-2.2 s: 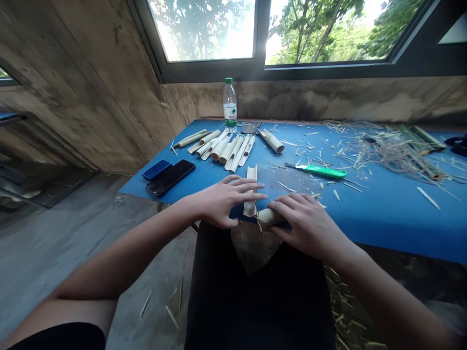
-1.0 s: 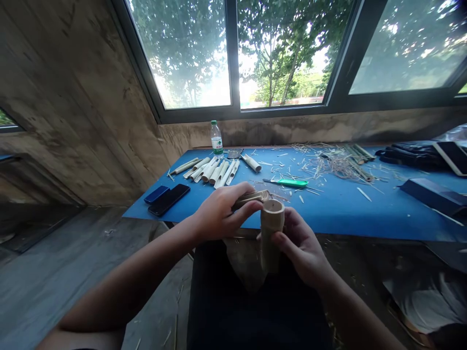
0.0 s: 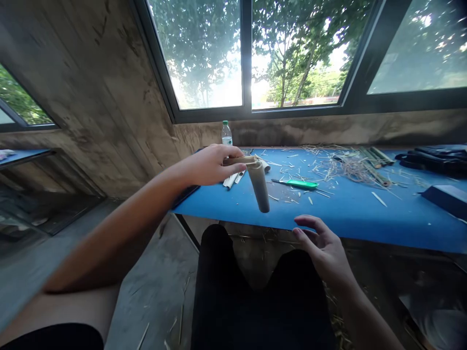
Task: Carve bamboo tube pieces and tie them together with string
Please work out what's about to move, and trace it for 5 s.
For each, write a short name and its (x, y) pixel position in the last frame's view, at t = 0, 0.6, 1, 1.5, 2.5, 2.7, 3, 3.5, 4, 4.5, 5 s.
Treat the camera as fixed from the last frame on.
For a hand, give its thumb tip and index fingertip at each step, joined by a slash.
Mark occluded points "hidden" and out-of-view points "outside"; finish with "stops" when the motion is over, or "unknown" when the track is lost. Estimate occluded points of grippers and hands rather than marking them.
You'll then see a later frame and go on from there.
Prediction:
tied bamboo tube and half-pipe: (252, 165) (231, 158) (236, 164) (237, 161) (241, 160) (231, 182) (238, 179) (241, 177) (236, 178) stops
green utility knife: (298, 184) (298, 184) (298, 184) (298, 184) (295, 184) (299, 183) (330, 164) (323, 159) (299, 161) (303, 175) (305, 182)
piece of thin string: hidden hidden hidden hidden hidden hidden hidden hidden (292, 165) (286, 179) (272, 177)
left hand: (250, 173)/(246, 174) (233, 158)/(231, 160) (222, 158)/(233, 153) (235, 168)/(237, 154) (245, 160)/(243, 147) (240, 176)/(238, 170) (245, 174)/(243, 173) (251, 168)/(250, 161) (294, 163)/(294, 177) (287, 179)/(284, 189) (267, 175)/(264, 186)
right hand: (295, 228)/(295, 221) (298, 233)/(297, 233) (306, 234)/(308, 226) (312, 229)/(313, 226) (294, 186)/(299, 186) (298, 186)/(300, 186) (315, 171)/(327, 175) (317, 165)/(321, 168) (288, 165)/(292, 173) (305, 171)/(297, 186) (298, 187)/(300, 168)

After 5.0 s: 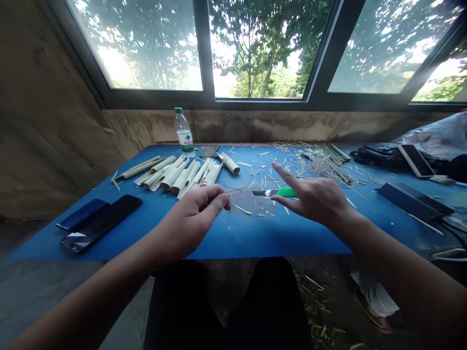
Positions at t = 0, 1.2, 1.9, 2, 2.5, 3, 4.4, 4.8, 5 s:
green utility knife: (282, 193) (326, 152) (336, 171) (328, 176) (306, 195) (291, 203) (346, 137) (264, 212) (307, 162)
piece of thin string: (241, 192) (291, 160) (277, 181) (274, 182) (261, 188) (249, 194) (247, 215) (239, 216) (206, 218)
left hand: (233, 196)/(229, 212) (302, 160)/(301, 152) (260, 180)/(260, 200) (256, 179)/(259, 201) (241, 182)/(254, 211) (241, 195)/(249, 224) (255, 216)/(242, 239) (228, 219)/(231, 237) (203, 221)/(204, 224)
right hand: (274, 199)/(275, 174) (307, 162)/(320, 147) (316, 178)/(330, 169) (310, 183)/(324, 175) (292, 200)/(304, 197) (277, 208)/(286, 204) (327, 140)/(332, 145) (247, 224)/(257, 226) (295, 165)/(304, 176)

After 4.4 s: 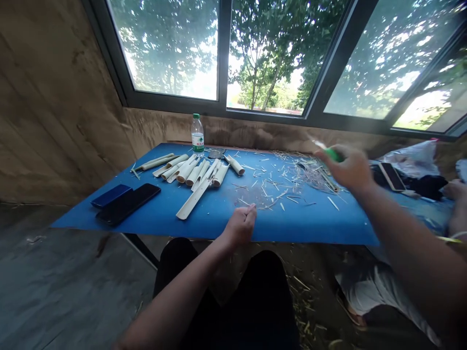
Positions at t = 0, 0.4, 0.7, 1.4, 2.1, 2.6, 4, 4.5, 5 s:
tied bamboo tube and half-pipe: (204, 186) (204, 186) (204, 186) (204, 186) (204, 186) (204, 186) (204, 186) (214, 193) (216, 199)
green utility knife: (329, 152) (265, 205) (301, 169) (293, 185) stops
thick notched bamboo tube: (235, 164) (235, 164) (235, 164) (235, 164) (235, 164) (233, 165) (252, 155) (248, 174) (247, 171)
piece of thin string: (252, 206) (246, 205) (219, 206) (209, 199) hidden hidden hidden hidden hidden
left hand: (258, 206)/(246, 225) (242, 202)/(240, 219) (218, 207)/(215, 212) (205, 206)/(196, 220) (181, 181)/(180, 193) (178, 177)/(171, 178) (189, 189)/(184, 190) (202, 208)/(197, 211) (203, 209)/(199, 208)
right hand: (315, 153)/(320, 157) (252, 212)/(258, 217) (291, 170)/(297, 181) (239, 188)/(236, 171) (218, 168)/(220, 177) (232, 160)/(241, 169) (249, 143)/(255, 149) (247, 178)/(259, 176) (245, 173)/(259, 174)

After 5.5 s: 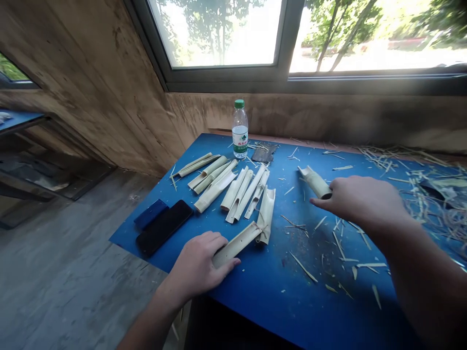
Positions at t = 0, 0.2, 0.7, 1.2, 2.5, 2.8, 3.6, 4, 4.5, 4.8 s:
thick notched bamboo tube: (315, 182) (302, 186) (301, 185) (299, 184) (298, 184) (298, 183) (331, 151) (328, 162) (322, 152) (322, 167)
bunch of short carved bamboo tubes: (215, 187) (215, 187) (222, 190) (222, 193) (209, 161) (207, 157) (194, 154) (233, 152) (284, 141) (291, 151)
left hand: (238, 257)/(228, 254) (233, 239)/(225, 234) (223, 212)/(218, 206) (227, 211)/(217, 197) (215, 163)/(210, 160) (214, 167)/(208, 157) (208, 150)/(213, 148) (250, 144)/(241, 142) (298, 138)/(290, 140) unknown
right hand: (307, 202)/(333, 206) (292, 209)/(316, 211) (288, 189)/(312, 201) (286, 190)/(308, 200) (286, 190)/(305, 198) (286, 190)/(304, 198) (339, 149)/(319, 161) (331, 154)/(317, 174) (319, 163)/(333, 165) (317, 168)/(329, 175)

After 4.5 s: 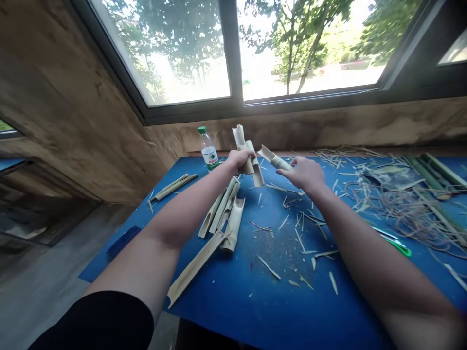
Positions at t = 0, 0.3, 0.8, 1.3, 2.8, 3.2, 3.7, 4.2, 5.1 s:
tied bamboo tube and half-pipe: (217, 239) (217, 239) (217, 239) (217, 239) (51, 268) (56, 271) (209, 188) (221, 230) (220, 238)
thick notched bamboo tube: (277, 160) (284, 173) stops
bunch of short carved bamboo tubes: (247, 156) (254, 163) (264, 174) stops
tapered green bamboo tube: (186, 197) (186, 197) (186, 197) (186, 197) (182, 205) (171, 185) (291, 220) (283, 225) (275, 249)
right hand: (276, 170)/(290, 170) (280, 174)/(292, 179) (281, 170)/(292, 181) (281, 164)/(290, 173) (182, 209)/(183, 202) (151, 194)/(149, 190) (292, 181)/(282, 199) (272, 204)/(279, 209) (269, 209)/(274, 219)

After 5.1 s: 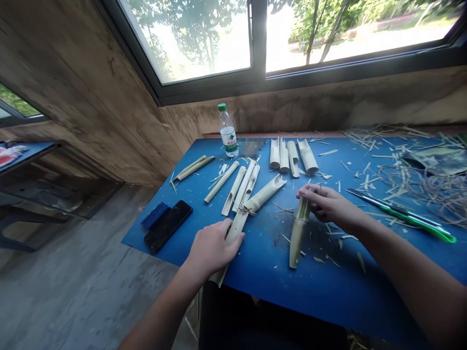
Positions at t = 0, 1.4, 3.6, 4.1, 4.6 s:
tapered green bamboo tube: (299, 228) (297, 226) hidden (293, 238) hidden
bunch of slim slotted bamboo pieces: (242, 187) (246, 173) (214, 168) (211, 178) (215, 175)
pair of thin olive bamboo strips: (193, 167) (193, 167) (193, 167) (197, 163) (203, 167)
left hand: (243, 234)/(233, 237) (261, 184)/(254, 186) (217, 174)/(193, 166) (212, 169)/(188, 163) (215, 173)/(199, 169)
right hand: (297, 189)/(299, 199) (290, 201)/(296, 200) unknown

